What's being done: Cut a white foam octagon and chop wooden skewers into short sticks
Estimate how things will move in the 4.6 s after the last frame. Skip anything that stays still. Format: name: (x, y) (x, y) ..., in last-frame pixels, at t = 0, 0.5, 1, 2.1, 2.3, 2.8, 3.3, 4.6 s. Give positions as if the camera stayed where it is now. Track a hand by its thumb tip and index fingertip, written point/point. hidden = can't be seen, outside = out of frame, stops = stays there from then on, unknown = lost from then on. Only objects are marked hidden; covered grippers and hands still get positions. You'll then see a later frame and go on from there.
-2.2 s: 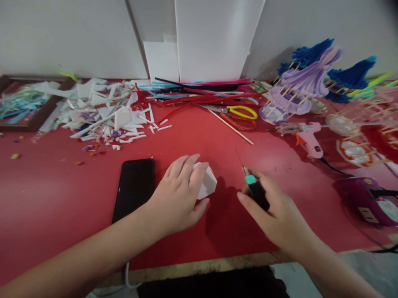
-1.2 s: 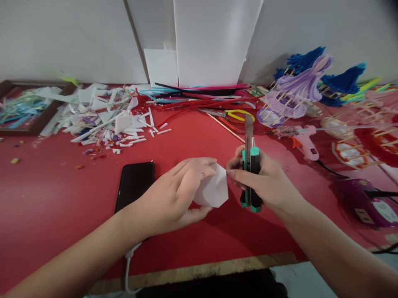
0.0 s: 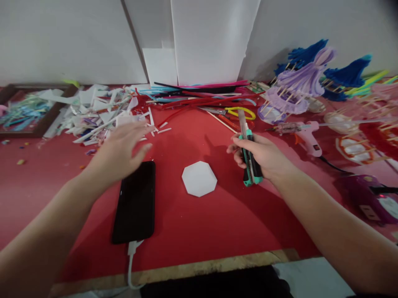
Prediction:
white foam octagon: (199, 179) (201, 179) (204, 181) (199, 180) (205, 179) (208, 179) stops
green and black utility knife: (249, 155) (247, 169) (244, 199) (252, 206) (246, 198) (238, 197) (238, 198) (230, 194)
right hand: (231, 139)/(234, 139) (232, 157)/(235, 148) (234, 185)/(229, 172) (246, 197)/(233, 172) (241, 195)/(225, 171) (237, 196)/(218, 172) (236, 197)/(217, 173) (235, 195)/(215, 174)

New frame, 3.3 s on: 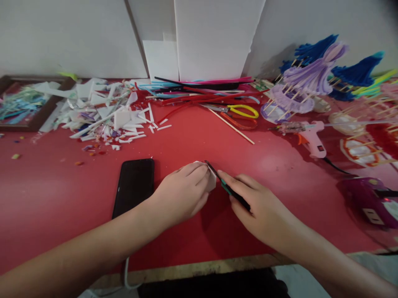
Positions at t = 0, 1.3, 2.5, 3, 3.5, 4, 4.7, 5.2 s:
white foam octagon: (208, 179) (210, 178) (209, 178) (209, 178) (202, 179) (191, 192) stops
green and black utility knife: (238, 198) (231, 194) (231, 195) (239, 208) (262, 221) (260, 171) (267, 175) (271, 170)
thin white foam sliver: hidden hidden hidden hidden (217, 176) (217, 176) (169, 140) hidden
left hand: (209, 191)/(211, 174) (205, 190)/(212, 176) (208, 190)/(211, 178) (211, 191)/(211, 176) (208, 191)/(211, 178) (196, 163)/(194, 162) (179, 142)/(179, 150) (193, 205)/(182, 171)
right hand: (236, 197)/(218, 172) (235, 195)/(215, 173) (237, 199)/(215, 177) (250, 217)/(226, 191) (262, 218)/(241, 190) (257, 168)/(249, 144) (256, 165)/(251, 143) unknown

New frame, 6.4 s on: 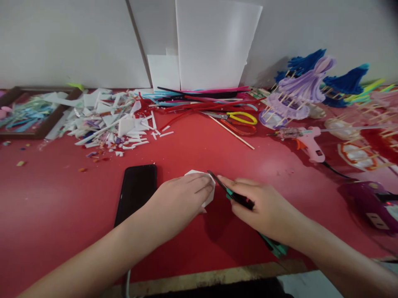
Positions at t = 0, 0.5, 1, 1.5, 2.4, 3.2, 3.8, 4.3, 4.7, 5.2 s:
white foam octagon: (203, 186) (201, 188) (207, 174) (210, 172) (210, 172) (196, 173) (194, 191) (199, 180) (201, 183) (197, 181)
green and black utility knife: (248, 206) (248, 205) (252, 184) (247, 185) (246, 186) (247, 198) (247, 199) (250, 197) (246, 207) (242, 202)
left hand: (203, 206)/(213, 191) (193, 210)/(201, 168) (195, 189)/(199, 156) (198, 196)/(201, 150) (195, 193)/(199, 144) (192, 169)/(183, 147) (196, 176)/(197, 171) (202, 198)/(210, 181) (203, 203)/(211, 186) (198, 197)/(210, 182)
right hand: (236, 200)/(215, 177) (234, 190)/(218, 169) (235, 167)/(236, 165) (228, 176)/(238, 169) (227, 179)/(237, 169) (229, 169)/(230, 176) (232, 178)/(231, 173) (232, 184)/(224, 168) (230, 194)/(215, 173) (228, 196)/(210, 175)

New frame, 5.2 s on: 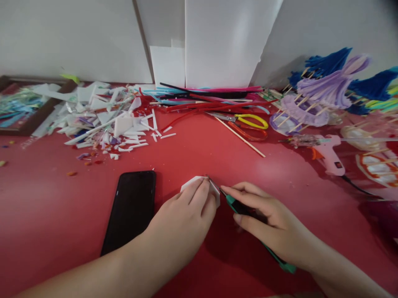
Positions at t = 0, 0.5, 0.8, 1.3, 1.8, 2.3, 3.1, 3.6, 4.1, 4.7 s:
green and black utility knife: (254, 222) (261, 213) (268, 208) (273, 204) (286, 195) (285, 196) (250, 212) (246, 214) (245, 214) (242, 216)
left hand: (201, 212)/(215, 193) (201, 222)/(198, 155) (199, 214)/(200, 163) (194, 200)/(206, 159) (202, 202)/(200, 189) (207, 245)/(214, 210) (202, 213)/(215, 195) (203, 216)/(217, 193) (203, 216)/(217, 193) (204, 210)/(215, 193)
right hand: (237, 213)/(217, 186) (245, 195)/(235, 173) (251, 188)/(242, 167) (259, 178)/(248, 165) (267, 169)/(263, 160) (268, 169)/(264, 166) (246, 209)/(228, 187) (244, 212)/(223, 188) (245, 212)/(221, 189) (243, 215)/(219, 190)

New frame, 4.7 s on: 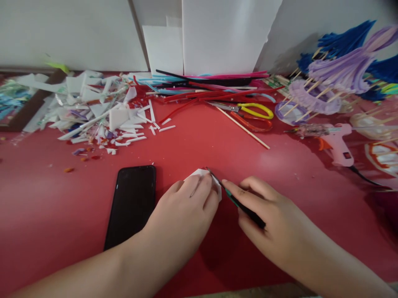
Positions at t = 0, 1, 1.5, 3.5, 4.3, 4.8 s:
white foam octagon: (203, 184) (203, 183) (204, 184) (198, 191) (207, 182) (207, 188)
green and black utility knife: (245, 209) (249, 209) (265, 231) (278, 183) (281, 184) (252, 188)
left hand: (206, 204)/(217, 186) (206, 204)/(218, 184) (207, 205)/(217, 185) (156, 127)/(164, 131) (208, 201)/(213, 163) (214, 218)/(219, 163)
right hand: (246, 208)/(221, 184) (247, 209)/(221, 184) (261, 231)/(234, 201) (265, 171)/(262, 148) (268, 171)/(265, 152) (230, 184)/(229, 160)

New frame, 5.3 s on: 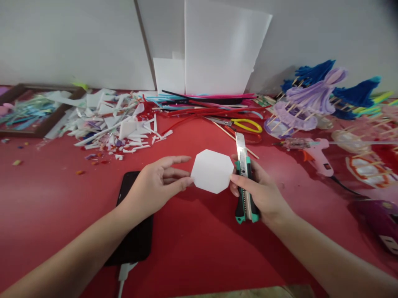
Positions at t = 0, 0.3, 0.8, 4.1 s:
white foam octagon: (212, 171) (209, 172) (206, 181) (207, 209)
green and black utility knife: (244, 182) (240, 185) (234, 209) (208, 127)
left hand: (195, 179)/(188, 160) (190, 173)/(193, 162) (203, 206)/(200, 160) (116, 77)/(112, 71)
right hand: (229, 174)/(232, 160) (224, 179)/(226, 162) (214, 205)/(211, 184) (215, 132)/(209, 128)

